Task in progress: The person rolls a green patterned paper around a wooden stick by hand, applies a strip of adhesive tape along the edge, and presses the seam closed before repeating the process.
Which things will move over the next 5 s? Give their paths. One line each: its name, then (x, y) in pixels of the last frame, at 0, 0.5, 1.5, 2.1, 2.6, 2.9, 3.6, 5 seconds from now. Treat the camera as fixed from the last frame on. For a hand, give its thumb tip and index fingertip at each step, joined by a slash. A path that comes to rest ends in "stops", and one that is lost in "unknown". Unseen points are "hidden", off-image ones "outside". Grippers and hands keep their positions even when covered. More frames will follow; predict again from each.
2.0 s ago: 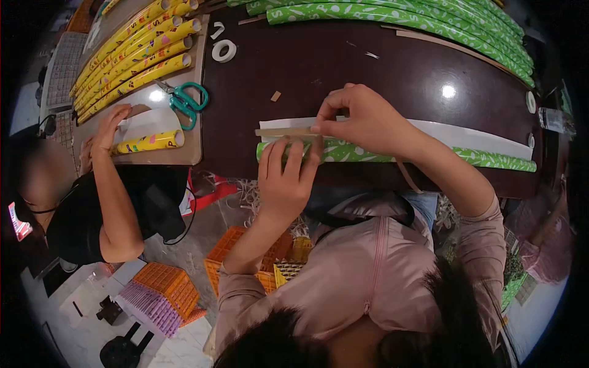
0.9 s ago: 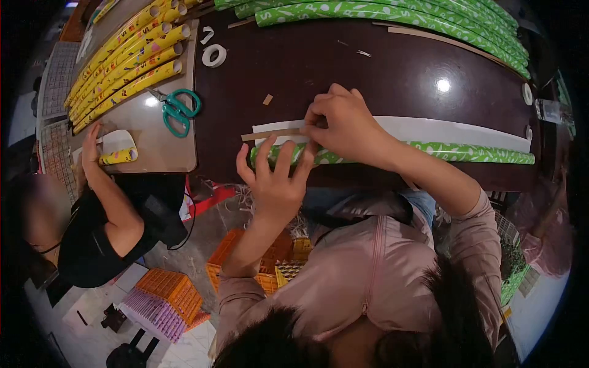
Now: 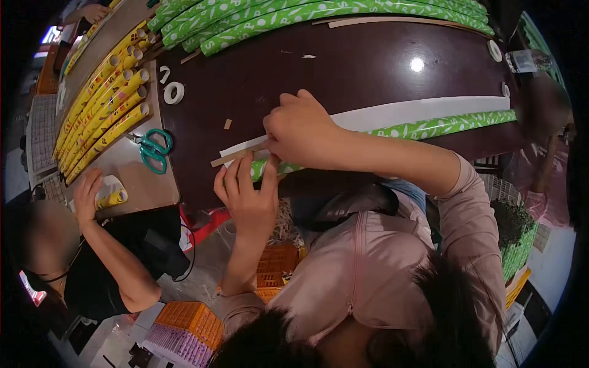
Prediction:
green patterned paper roll: (375, 134) (362, 146) (381, 137) (380, 137) (377, 139) (384, 136) (398, 137) (424, 132)
thin flat brown stick: (267, 145) (300, 148) (384, 114) (384, 116) (378, 117) (383, 116) (394, 111) (422, 108)
left hand: (268, 178)/(267, 161) (269, 176)/(271, 156) (269, 175)/(271, 151) (267, 177)/(267, 155) (263, 180)/(265, 156) (270, 179)/(269, 152) (325, 166)/(324, 129) (410, 149)/(415, 114)
right hand: (273, 145)/(282, 139) (304, 153)/(318, 145) (427, 107)/(430, 109) (423, 109)/(429, 110) (422, 110)/(431, 110) (428, 108)/(439, 102) (430, 105)/(440, 106) (443, 101)/(454, 96)

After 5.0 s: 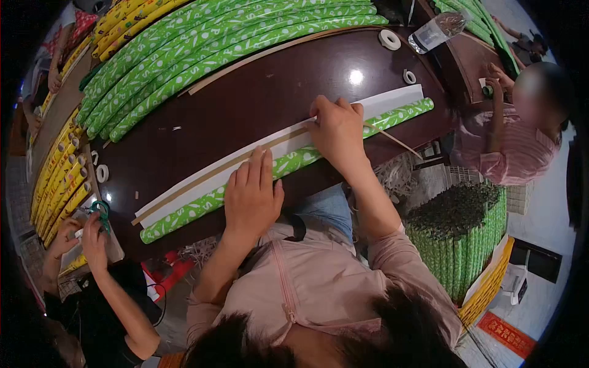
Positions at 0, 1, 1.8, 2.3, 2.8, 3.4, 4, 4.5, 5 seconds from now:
green patterned paper roll: (285, 163) (291, 166) (316, 155) (315, 155) (318, 154) (306, 159) (289, 169) stops
thin flat brown stick: (278, 141) (283, 145) (311, 136) (312, 136) (313, 135) (303, 138) (282, 147) stops
left hand: (276, 184)/(267, 151) (251, 193)/(254, 165) (251, 189)/(256, 163) (250, 190)/(255, 164) (250, 190)/(256, 163) (248, 191)/(256, 165) stops
right hand: (308, 123)/(316, 114) (373, 118)/(376, 115) (411, 105)/(415, 104) (410, 105)/(414, 103) (408, 105)/(416, 100) (393, 110)/(416, 87) (320, 138)/(309, 119) (311, 126)/(303, 122) (318, 137)/(306, 131)

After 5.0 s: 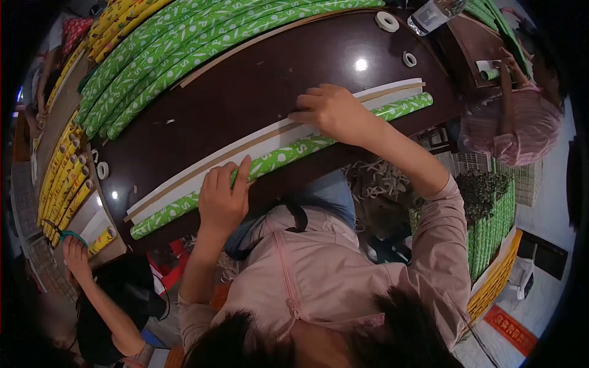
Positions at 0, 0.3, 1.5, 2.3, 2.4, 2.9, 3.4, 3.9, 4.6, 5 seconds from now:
green patterned paper roll: (280, 157) (280, 156) (255, 170) (266, 166) (269, 165) (304, 152) (298, 158) (278, 165) stops
thin flat brown stick: (273, 133) (272, 135) (246, 145) hidden hidden hidden hidden hidden hidden hidden
right hand: (311, 123)/(298, 117) (306, 120)/(296, 115) (283, 132)/(277, 119) (302, 163)/(289, 148) (302, 166)/(289, 154) (287, 178)/(282, 168) (349, 158)/(340, 162) (295, 165)/(286, 180) (291, 168)/(286, 176) (291, 170)/(286, 177)

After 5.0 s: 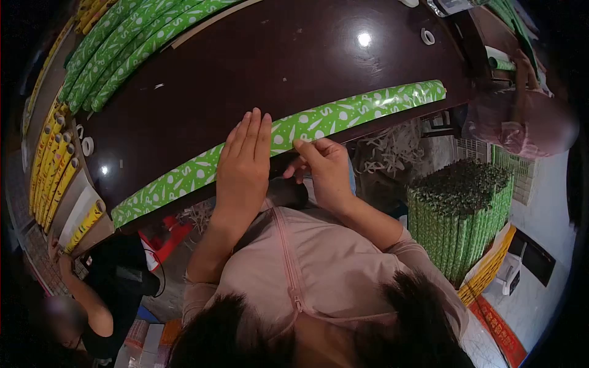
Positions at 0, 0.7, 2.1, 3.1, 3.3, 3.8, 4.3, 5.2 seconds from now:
right hand: (295, 141)/(289, 149) (318, 154)/(293, 148) (321, 129)/(304, 143) (317, 139)/(303, 144) (325, 149)/(304, 143) (275, 148)/(268, 161) (268, 148)/(267, 158) (271, 146)/(268, 156)

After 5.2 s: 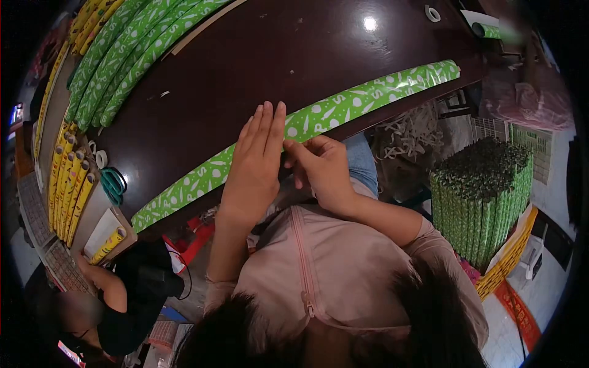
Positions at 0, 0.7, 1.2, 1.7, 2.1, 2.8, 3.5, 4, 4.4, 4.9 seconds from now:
green patterned paper roll: (293, 127) (295, 127) (321, 118) (333, 112) (342, 109) (342, 107) (344, 106) (345, 104) (354, 102) (340, 106)
left hand: (268, 156)/(281, 105) (269, 156)/(282, 108) (269, 149)/(292, 111) stops
right hand: (286, 142)/(284, 152) (322, 155)/(287, 150) (387, 113)/(371, 117) (385, 98)/(380, 110) (415, 116)/(386, 106) (441, 72)/(430, 82) (437, 77)/(429, 82) (444, 89)/(431, 84) (458, 97)/(436, 87) (469, 84)/(465, 81)

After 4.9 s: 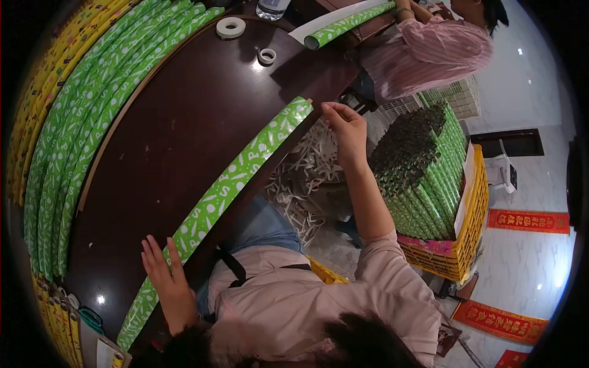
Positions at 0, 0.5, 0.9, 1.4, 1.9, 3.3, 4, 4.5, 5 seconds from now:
green patterned paper roll: (209, 207) (210, 205) (210, 206) (201, 215) (187, 232) (180, 233) (169, 262) (165, 278) (177, 259)
thin flat brown stick: (310, 100) (310, 101) (310, 101) (303, 103) hidden hidden (127, 352) stops
right hand: (325, 106)/(322, 104) (314, 104)/(311, 103) (314, 105)/(311, 103) (310, 102)/(305, 102) (310, 101)/(308, 102) (296, 115)/(271, 109) (217, 213)/(183, 215) (210, 206)/(186, 213) (208, 204)/(187, 211)

